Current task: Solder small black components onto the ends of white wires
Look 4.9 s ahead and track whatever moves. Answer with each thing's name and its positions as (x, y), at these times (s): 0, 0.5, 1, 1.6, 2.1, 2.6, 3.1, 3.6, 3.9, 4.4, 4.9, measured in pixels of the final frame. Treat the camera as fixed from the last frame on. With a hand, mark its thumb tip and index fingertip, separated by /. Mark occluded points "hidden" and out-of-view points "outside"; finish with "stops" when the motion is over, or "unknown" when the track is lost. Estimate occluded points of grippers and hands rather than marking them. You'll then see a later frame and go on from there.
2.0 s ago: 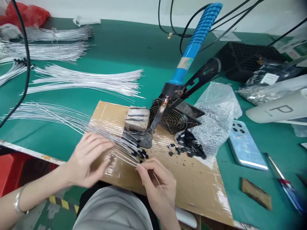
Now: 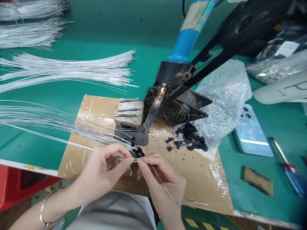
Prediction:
pair of white wires: (67, 142) (67, 143) (66, 143) (66, 143) (66, 141) (65, 141) (64, 142) (63, 149) (64, 149) (65, 146) (65, 145)
thin silver solder wire: (162, 183) (162, 183) (166, 181) (164, 176) (166, 174) (167, 175) (167, 176) (169, 177) (165, 178) (166, 176) (167, 175)
left hand: (133, 157)/(132, 164) (133, 158)/(132, 167) (134, 156)/(132, 164) (132, 155)/(129, 163) (132, 155)/(130, 166) (130, 154)/(129, 162) (130, 153)/(130, 164) (132, 151)/(130, 159) (131, 151)/(130, 160) stops
right hand: (139, 160)/(137, 166) (139, 160)/(137, 166) (145, 157)/(136, 156) (138, 158)/(135, 160) (141, 158)/(136, 164) (140, 156)/(135, 161) (140, 154)/(135, 160) (145, 154)/(135, 153) (137, 156)/(134, 157) (139, 157)/(136, 160) (141, 156)/(136, 160)

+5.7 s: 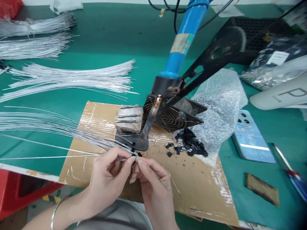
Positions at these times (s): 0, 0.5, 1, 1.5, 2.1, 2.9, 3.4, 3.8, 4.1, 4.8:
pair of white wires: (66, 153) (66, 153) (66, 151) (71, 148) (72, 146) (73, 145) (74, 145) (72, 144) (73, 142) (77, 134)
thin silver solder wire: (166, 182) (190, 182) (195, 189) (169, 181) (165, 179) (165, 179) (165, 179) (171, 184) (167, 182) (166, 174)
small black component: (169, 154) (168, 153) (169, 155) (140, 153) (137, 153) (138, 153) (137, 153) (137, 150) (136, 145) (139, 139)
left hand: (129, 157)/(130, 166) (127, 155)/(128, 161) (126, 154)/(127, 159) (131, 156)/(133, 163) (132, 155)/(135, 163) (133, 156)/(135, 166) (133, 155)/(134, 164) (132, 151)/(134, 157) (132, 149)/(134, 154) (133, 142)/(135, 147)
right hand: (136, 160)/(132, 161) (169, 154)/(170, 152) (171, 155)/(170, 152) (144, 155)/(141, 158) (140, 155)/(138, 155) (140, 154)/(138, 156) (140, 155)/(137, 156) (161, 158)/(155, 144) (155, 157)/(153, 168) (149, 151)/(151, 160)

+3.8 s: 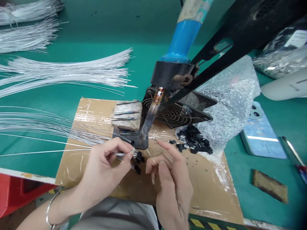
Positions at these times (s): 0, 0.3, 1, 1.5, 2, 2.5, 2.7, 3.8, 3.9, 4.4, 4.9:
pair of white wires: (63, 148) (64, 145) (68, 137) (67, 136) (65, 136) stops
thin silver solder wire: (175, 189) (170, 187) (169, 179) (169, 177) (169, 177) (169, 177) (169, 177) (168, 178) stops
small black component: (135, 153) (135, 148) (137, 141) stops
left hand: (131, 152)/(133, 159) (131, 150)/(133, 156) (132, 143)/(134, 148) (132, 141)/(135, 148) (132, 141)/(135, 148) (133, 141)/(135, 147) (133, 141)/(136, 147) stops
right hand: (163, 160)/(157, 144) (157, 159)/(154, 171) (150, 152)/(152, 163) (155, 152)/(156, 166) (155, 152)/(155, 166) (154, 151)/(154, 165) (153, 152)/(154, 164) stops

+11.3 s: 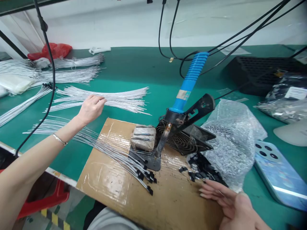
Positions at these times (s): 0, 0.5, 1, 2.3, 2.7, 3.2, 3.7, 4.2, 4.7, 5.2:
thin silver solder wire: hidden hidden hidden (180, 223) (182, 223) (183, 196) (181, 212) (183, 210) (183, 207) (182, 206)
pair of white wires: (102, 100) (97, 107) (96, 132) (92, 156) (94, 155) stops
left hand: (107, 104)/(107, 103) (95, 110)/(100, 111) (93, 131)/(98, 132) (142, 189)/(140, 202) (144, 193)/(138, 206) (146, 182)/(143, 191) (149, 181)/(145, 189) (146, 181)/(143, 190) stops

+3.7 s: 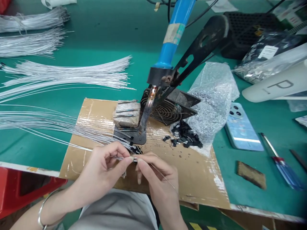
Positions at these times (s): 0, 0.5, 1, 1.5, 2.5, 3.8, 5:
thin silver solder wire: (164, 177) (165, 175) (165, 172) (165, 172) (165, 174) (167, 172) (190, 170)
pair of white wires: (68, 143) (69, 143) (68, 144) (68, 144) (67, 151) (68, 147) (67, 146)
left hand: (133, 156)/(129, 164) (131, 156)/(129, 165) (131, 156)/(129, 165) (130, 155)/(128, 165) (133, 152)/(130, 161) (132, 154)/(131, 163) (128, 150)/(130, 154)
right hand: (137, 159)/(132, 157) (139, 159)/(134, 162) (141, 158)/(135, 162) (140, 156)/(135, 161) (141, 157)/(136, 156) (143, 158)/(138, 161) (168, 142)/(169, 143)

